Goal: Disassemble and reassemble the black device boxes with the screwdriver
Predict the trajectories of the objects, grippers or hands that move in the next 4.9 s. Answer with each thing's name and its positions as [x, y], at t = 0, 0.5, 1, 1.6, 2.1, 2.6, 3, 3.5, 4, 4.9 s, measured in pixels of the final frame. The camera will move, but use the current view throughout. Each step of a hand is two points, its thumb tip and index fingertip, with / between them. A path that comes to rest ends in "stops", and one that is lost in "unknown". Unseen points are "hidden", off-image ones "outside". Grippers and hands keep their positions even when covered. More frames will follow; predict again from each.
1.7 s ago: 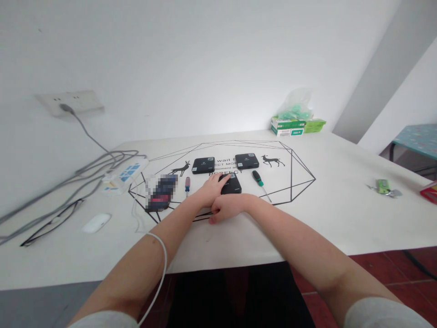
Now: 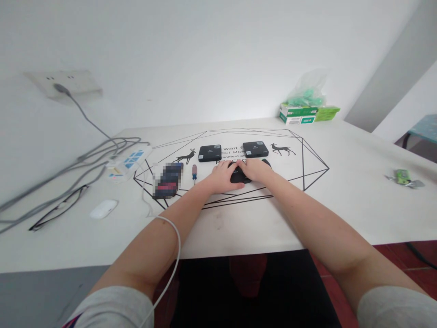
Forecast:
black device box: [239, 174] [238, 165] [236, 169] [233, 178] [247, 181] [250, 184] stops
green and black screwdriver: [267, 164] hidden hidden [270, 171] [252, 142] [236, 152] [240, 155] stops
left hand: [244, 186]/[239, 164] [243, 180]/[235, 149] [243, 182]/[235, 146] [228, 192]/[226, 163] [243, 200]/[236, 171] [246, 203]/[238, 174] [244, 205]/[237, 167] stops
right hand: [238, 161]/[245, 168] [242, 141]/[242, 158] [235, 152]/[237, 158] [260, 166]/[266, 159] [251, 143]/[252, 127] [235, 154]/[232, 137] [234, 151]/[237, 142] [242, 146]/[231, 142] [237, 149]/[237, 140] [239, 152]/[234, 140]

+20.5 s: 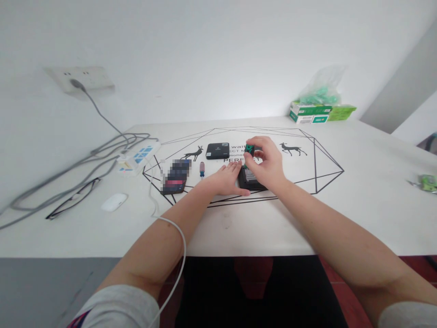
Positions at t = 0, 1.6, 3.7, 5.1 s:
green and black screwdriver: [248, 159] [247, 160] [248, 159] [260, 147]
left hand: [251, 194]/[244, 162] [252, 194]/[245, 160] [251, 194]/[244, 161] [228, 160]/[227, 161]
right hand: [248, 154]/[245, 146] [240, 157]/[242, 146] [246, 157]/[244, 145] [259, 144]/[265, 131]

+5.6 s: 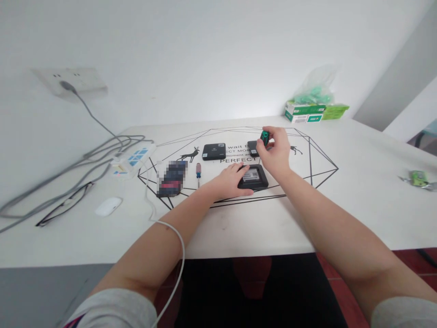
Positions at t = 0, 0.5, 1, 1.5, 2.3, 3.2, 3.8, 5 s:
left hand: [254, 195]/[249, 167] [249, 193]/[248, 168] [251, 194]/[241, 162] unknown

